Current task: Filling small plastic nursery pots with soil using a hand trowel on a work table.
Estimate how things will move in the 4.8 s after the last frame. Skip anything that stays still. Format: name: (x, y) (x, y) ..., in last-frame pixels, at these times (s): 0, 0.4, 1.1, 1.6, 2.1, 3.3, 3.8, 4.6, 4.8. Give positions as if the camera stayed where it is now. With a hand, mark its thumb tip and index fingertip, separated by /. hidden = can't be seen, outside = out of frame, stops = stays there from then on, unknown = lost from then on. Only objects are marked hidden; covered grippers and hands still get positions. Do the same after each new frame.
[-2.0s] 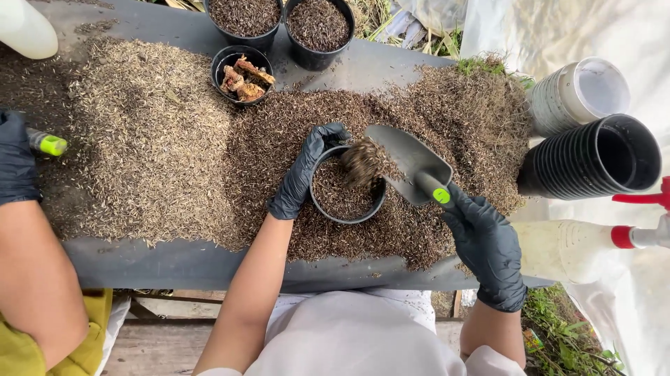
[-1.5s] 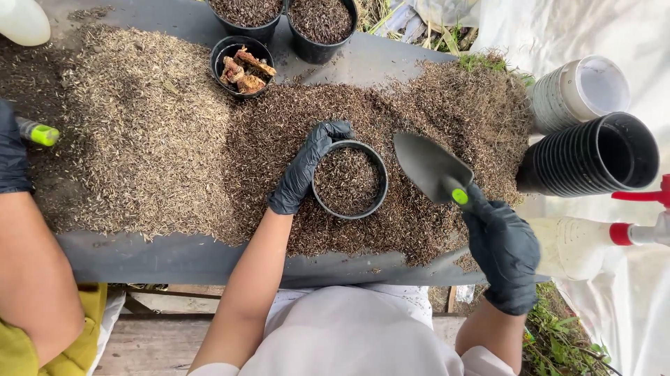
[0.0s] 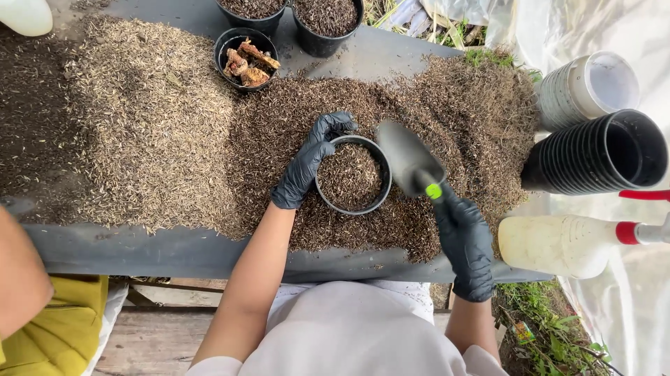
dark hand trowel with green-accented handle: (424, 178) (458, 154) (421, 147) (438, 149) (412, 157) (388, 116) (436, 153) (441, 177) (416, 165)
left hand: (335, 142)/(354, 126) (338, 146)/(353, 134) (338, 148)/(354, 123) (342, 139)/(356, 133) (348, 144)/(356, 133) (329, 137)/(346, 123) (334, 151)/(356, 128) stops
right hand: (437, 206)/(443, 183) (438, 186)/(450, 179) (369, 143)/(379, 119) (369, 146)/(378, 123) (367, 153)/(375, 131) (362, 126)/(369, 104) (379, 151)/(383, 147) (449, 196)/(459, 182) (430, 189)/(436, 172)

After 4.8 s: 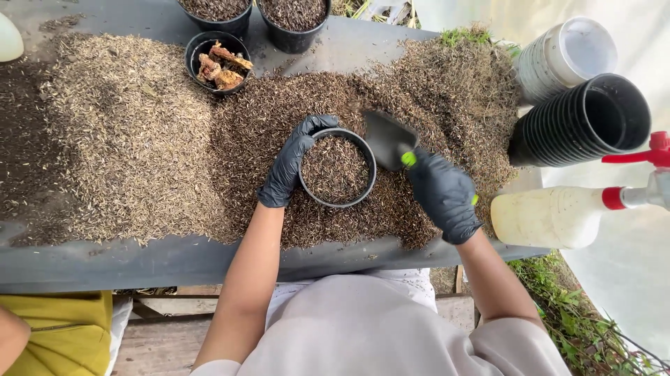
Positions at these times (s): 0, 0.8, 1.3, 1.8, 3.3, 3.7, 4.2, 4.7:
dark hand trowel with green-accented handle: (401, 151) (425, 163) (383, 169) (405, 176) (472, 142) (373, 122) (425, 159) (369, 141)
left hand: (315, 142)/(336, 122) (316, 133)/(341, 125) (310, 129)/(322, 118) (321, 138)/(341, 123) (319, 140)/(334, 116) (316, 134)/(336, 123) (329, 131)/(336, 114) (319, 131)/(325, 119)
right hand: (417, 174)/(421, 157) (432, 189)/(445, 168) (403, 184)/(405, 166) (413, 198)/(419, 182) (428, 164)/(437, 164) (379, 121)/(371, 126) (405, 150)/(397, 148) (364, 134)/(360, 122)

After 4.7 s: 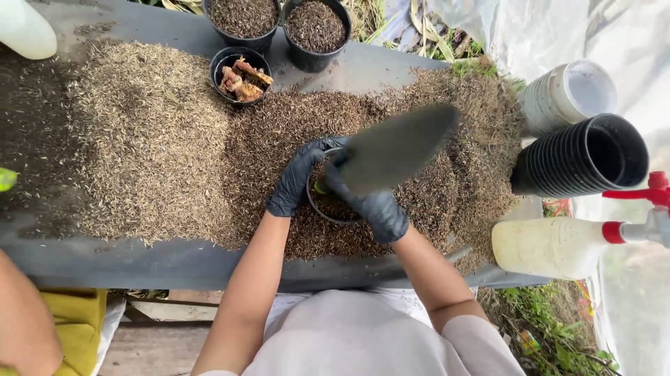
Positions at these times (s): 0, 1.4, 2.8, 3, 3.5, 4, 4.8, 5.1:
dark hand trowel with green-accented handle: (375, 160) (433, 187) (379, 154) (404, 144) (442, 165) (405, 142) (426, 177) (428, 179)
left hand: (327, 148)/(335, 136) (331, 151)/(342, 133) (321, 149)/(326, 136) (329, 147)/(346, 141) (329, 153)/(344, 143) (323, 157)/(345, 147) (331, 158)/(345, 144) (322, 161)/(345, 148)
right hand: (370, 153)/(367, 141) (377, 170)/(374, 172) (355, 145)/(360, 148) (353, 140)/(360, 144) (371, 155)/(376, 157) (403, 145)/(392, 141) (366, 161)/(367, 161) (395, 168)/(392, 167)

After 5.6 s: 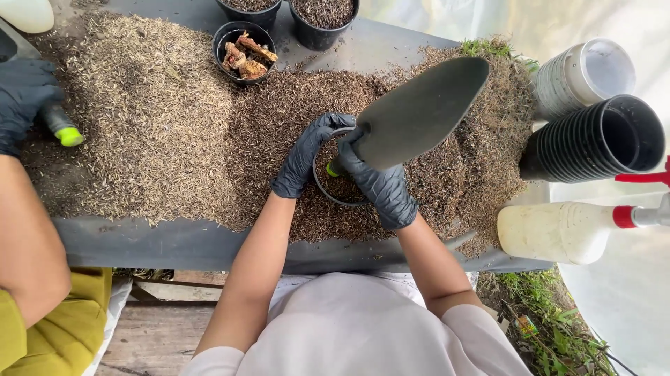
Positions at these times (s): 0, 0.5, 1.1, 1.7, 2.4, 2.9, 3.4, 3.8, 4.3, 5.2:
dark hand trowel with green-accented handle: (389, 129) (485, 138) (420, 81) (401, 87) (435, 83) (414, 138) (441, 149) (423, 186) (417, 178) (437, 193)
left hand: (332, 133)/(353, 122) (333, 138)/(356, 124) (330, 138)/(355, 124) (332, 139)/(356, 123) (335, 135)/(359, 124) (333, 135)/(356, 125) (332, 137)/(356, 125) (343, 134)/(359, 120) (347, 127)/(368, 120) (317, 119)/(363, 125)
right hand: (361, 142)/(383, 127) (455, 153)/(461, 146) (427, 103)/(435, 89) (416, 102)/(416, 93) (450, 99)/(449, 88) (419, 157)/(423, 149) (446, 166)/(451, 159) (445, 193)/(443, 179) (444, 186)/(440, 176) (455, 206)/(450, 184)

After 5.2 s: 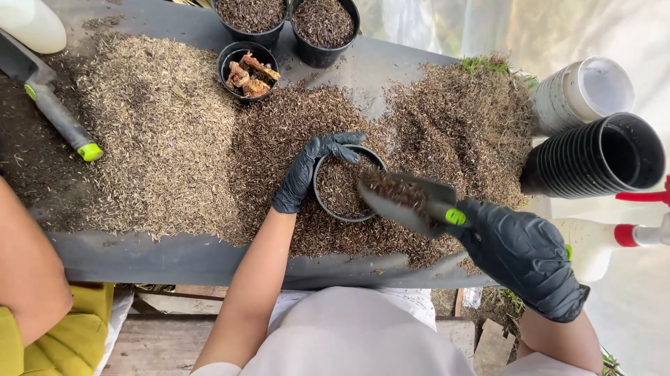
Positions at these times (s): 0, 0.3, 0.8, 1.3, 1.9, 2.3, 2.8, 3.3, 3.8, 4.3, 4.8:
dark hand trowel with green-accented handle: (433, 208) (430, 208) (431, 194) (443, 204) (451, 139) (397, 152) (435, 159) (425, 188) (423, 190) (439, 207) (450, 206)
left hand: (314, 135)/(360, 140) (333, 154)/(359, 138) (330, 150)/(360, 140) (332, 150)/(361, 141) (328, 136)/(333, 106) (321, 130)/(334, 139) (336, 135)/(343, 139) (336, 143)/(348, 140) (329, 141)/(343, 141) stops
right hand: (451, 221)/(446, 199) (447, 222)/(435, 199) (444, 213)/(440, 190) (461, 215)/(464, 197) (461, 169)/(463, 145) (411, 175)/(415, 158) (441, 181)/(446, 167) (445, 214)/(450, 195) (444, 219)/(443, 188) (464, 227)/(467, 196) (474, 224)/(479, 195)

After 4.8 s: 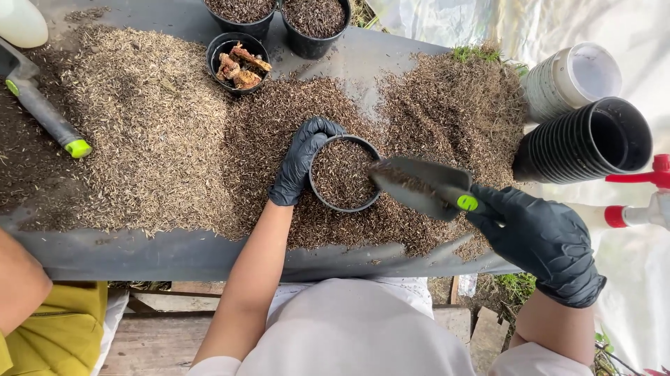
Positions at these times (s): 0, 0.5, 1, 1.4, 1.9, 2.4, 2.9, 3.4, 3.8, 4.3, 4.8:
dark hand trowel with green-accented handle: (446, 194) (414, 173) (416, 138) (395, 149) (424, 173) (411, 183) (431, 180) (447, 188) (453, 181) (426, 147) (375, 125)
left hand: (325, 133)/(337, 133) (320, 125)/(342, 128) (330, 141)/(346, 129) (328, 138)/(340, 121) (306, 126)/(325, 109) (313, 123)/(331, 131) (311, 123)/(334, 118) (316, 129)/(341, 120) (320, 131)/(343, 121) (314, 125)/(333, 109) (315, 131)/(343, 128)
right hand: (470, 211)/(474, 182) (440, 195)/(432, 170) (426, 162)/(432, 142) (401, 169)/(407, 155) (447, 192)/(442, 168) (436, 200)/(427, 173) (456, 209)/(458, 180) (475, 207)/(479, 180) (475, 204)/(481, 177) (446, 160)/(447, 144) (380, 149)/(386, 134)

